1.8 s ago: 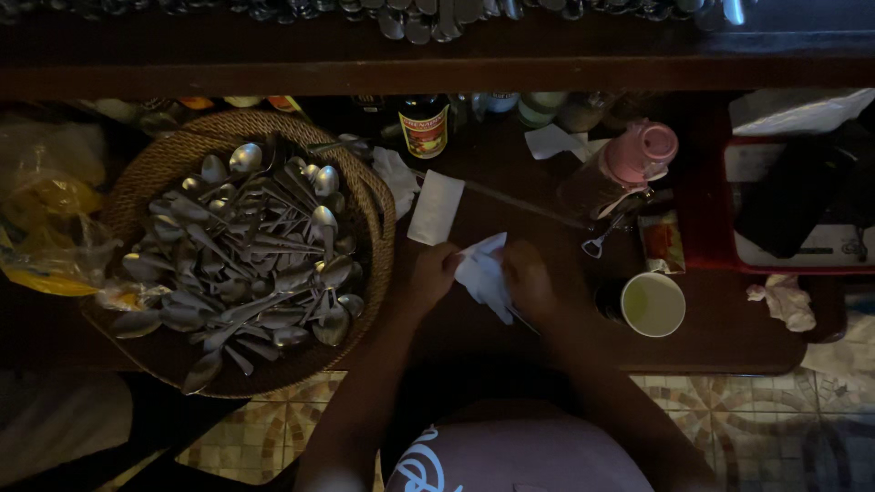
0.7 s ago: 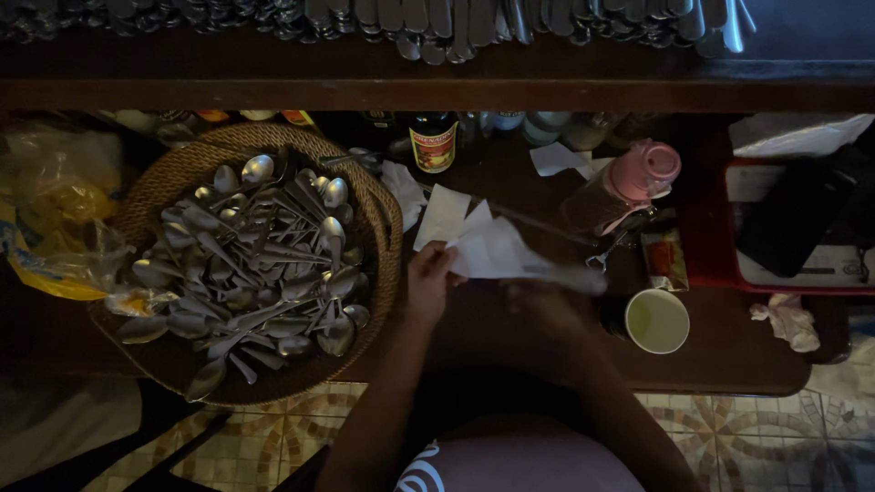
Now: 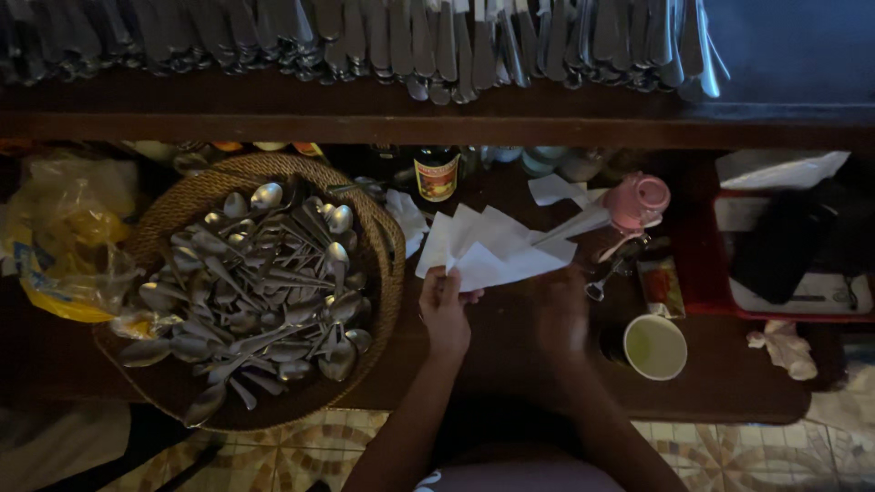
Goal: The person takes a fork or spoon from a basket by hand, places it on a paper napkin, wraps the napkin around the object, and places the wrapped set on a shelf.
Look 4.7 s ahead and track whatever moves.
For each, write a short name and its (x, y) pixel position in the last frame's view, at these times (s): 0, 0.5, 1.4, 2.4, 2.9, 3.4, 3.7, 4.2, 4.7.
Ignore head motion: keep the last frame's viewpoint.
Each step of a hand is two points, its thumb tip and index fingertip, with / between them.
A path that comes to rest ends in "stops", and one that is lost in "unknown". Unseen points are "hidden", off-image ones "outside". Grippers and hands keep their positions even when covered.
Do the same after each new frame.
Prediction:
white paper napkin: (495, 249) (520, 252) (525, 261) (498, 313) (517, 309) (501, 294) (502, 281) (518, 251) (519, 253)
metal fork and spoon pair: (547, 238) (567, 244) (562, 253) (519, 349) (517, 334) (491, 325) (479, 306) (482, 275) (490, 266)
left hand: (456, 269)/(460, 270) (478, 276)/(480, 274) (477, 273)/(468, 250) (476, 285)/(486, 244) (507, 286)/(497, 264) (495, 279)/(491, 279) (494, 271)/(484, 272) (504, 287)/(504, 264) (504, 269)/(495, 258)
right hand: (558, 287)/(556, 265) (502, 270)/(501, 259) (528, 275)/(526, 263) (520, 310)/(519, 299) (508, 285)/(491, 252) (499, 263)/(484, 236) (498, 260)/(484, 235) (519, 238)/(513, 203) (522, 234)/(511, 214)

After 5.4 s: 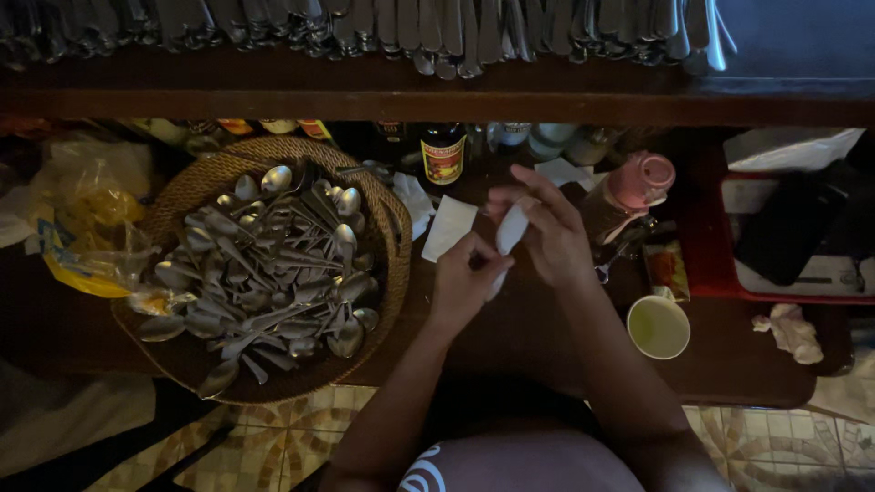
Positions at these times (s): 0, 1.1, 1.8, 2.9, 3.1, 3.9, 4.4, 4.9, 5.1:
white paper napkin: (510, 235) (466, 208) (458, 220) (440, 210) (439, 206) (442, 208) (497, 234) (522, 201) (498, 211)
metal fork and spoon pair: (495, 271) (491, 247) (485, 255) (471, 249) (467, 251) (469, 256) (493, 266) (515, 266) (501, 272)
left hand: (512, 263)/(496, 260) (470, 231)/(479, 222) (474, 236)/(481, 234) (472, 239)/(479, 231) (468, 236)/(475, 230) (470, 241)/(479, 239) (491, 275)/(493, 264) (494, 335)/(533, 335) (501, 342)/(516, 344)
right hand: (526, 207)/(511, 183) (513, 267)/(507, 242) (503, 271)/(500, 257) (494, 275)/(484, 275) (489, 290)/(482, 284) (493, 288)/(482, 290) (490, 266)/(474, 257) (530, 245)/(507, 257) (512, 249)/(503, 270)

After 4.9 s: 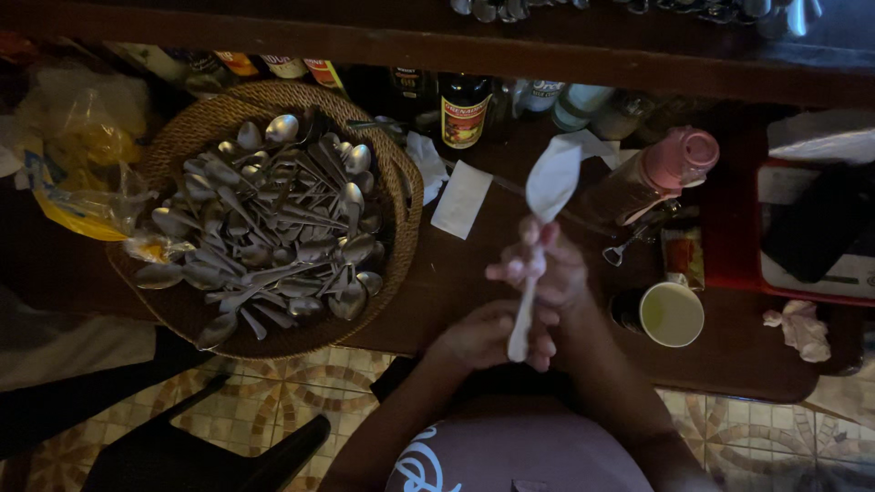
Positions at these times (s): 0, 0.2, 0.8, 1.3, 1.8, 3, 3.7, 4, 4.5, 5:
white paper napkin: (552, 179) (525, 188) (525, 173) (548, 171) (543, 165) (536, 172) (503, 190) (472, 217) (476, 218) (474, 172)
metal fork and spoon pair: (536, 249) (521, 253) (522, 239) (535, 231) (527, 228) (522, 222) (508, 232) (491, 254) (497, 253) (496, 221)
left hand: (506, 318)/(546, 321) (513, 326)/(528, 329) (516, 311)/(525, 303) (515, 312)/(517, 310) (506, 300)/(523, 303) (505, 283)/(508, 281) (470, 234)/(469, 223) (492, 211)/(499, 187) (472, 209)/(494, 181) (492, 216)/(509, 217)
right hand: (555, 228)/(530, 238) (536, 231)/(524, 252) (528, 214)/(522, 238) (536, 213)/(523, 236) (534, 213)/(514, 234) (522, 218)/(514, 237) (508, 231)/(500, 247) (487, 256)/(481, 274) (500, 259)/(491, 266) (521, 260)/(508, 255)

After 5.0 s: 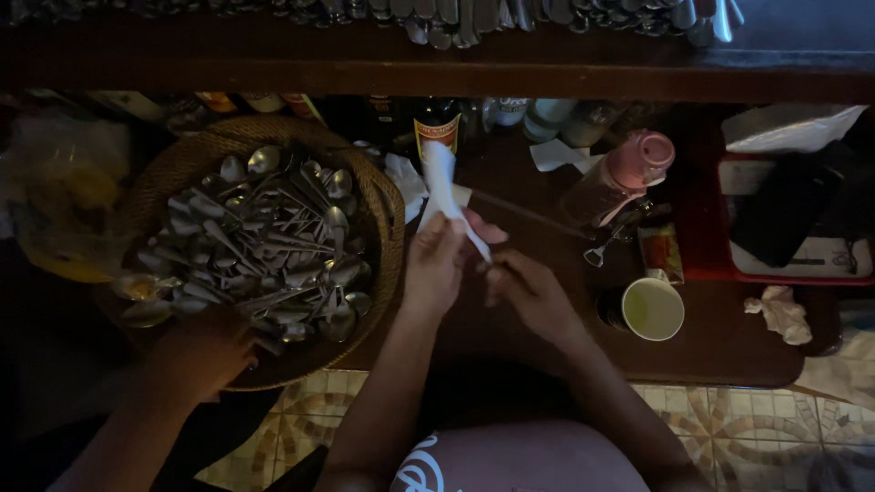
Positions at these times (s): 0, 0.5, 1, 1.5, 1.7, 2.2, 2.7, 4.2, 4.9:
white paper napkin: (442, 184) (431, 181) (438, 180) (424, 185) (445, 185) (531, 236) (509, 221) hidden hidden
metal fork and spoon pair: (468, 230) (468, 229) (466, 229) (463, 233) (467, 239) (514, 269) (497, 254) hidden hidden
left hand: (462, 225)/(480, 225) (458, 210)/(474, 225) (461, 208)/(476, 227) (463, 218)/(483, 218) (466, 224)/(489, 231) (523, 276)/(534, 279) (498, 260)/(505, 255) (274, 195)/(289, 202) (240, 155)/(265, 172)
right hand: (495, 264)/(483, 261) (493, 271)/(490, 270) (498, 268)/(484, 275) (496, 282)/(488, 285) (500, 279)/(483, 288) (536, 215)/(536, 172) (496, 241)/(484, 216) unknown

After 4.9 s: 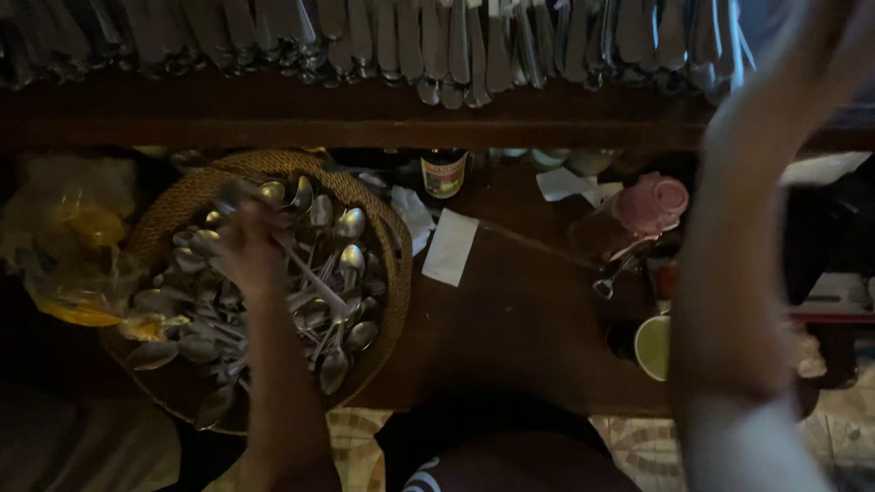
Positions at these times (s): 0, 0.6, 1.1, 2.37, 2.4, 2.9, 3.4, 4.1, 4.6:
metal spoon: (288, 251) (408, 291) (485, 305) (477, 310) (477, 313) (489, 313) (488, 312) (499, 303) (514, 300)
metal fork: hidden hidden hidden (451, 293) (468, 302) (501, 317) (492, 314) (500, 307) (515, 303)
left hand: (253, 200)/(277, 214) (345, 259)/(358, 258) (264, 244)/(259, 251) (427, 279)/(431, 275) (450, 281)/(444, 278) (443, 278)/(439, 269) (459, 281)/(454, 273) (450, 231)/(447, 230) (457, 250)/(454, 240)
right hand: (607, 39)/outside (431, 310)/(424, 298) (492, 319)/(489, 313) (481, 310)/(476, 297) (479, 316)/(477, 299) (494, 307)/(492, 296) (488, 312)/(482, 306) (498, 299)/(488, 300) (512, 295)/(504, 297)

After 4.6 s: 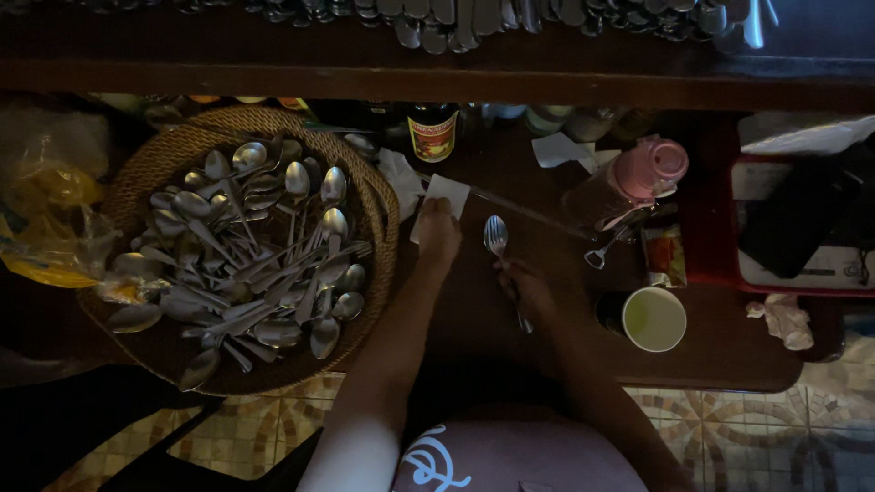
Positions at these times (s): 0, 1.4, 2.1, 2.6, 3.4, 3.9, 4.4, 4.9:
white paper napkin: (442, 208) (486, 278) (482, 275) (485, 266) (486, 261) stops
left hand: (451, 219)/(447, 209) (447, 240)/(446, 231) (456, 220)/(446, 201) (452, 220)/(447, 205) (449, 216)/(445, 212) (448, 215)/(446, 212) (447, 219)/(444, 210) (454, 226)/(443, 205)
right hand: (506, 265)/(497, 267) (501, 258)/(491, 255) (494, 256)/(489, 255) (498, 261)/(491, 262) (498, 257)/(488, 257) stops

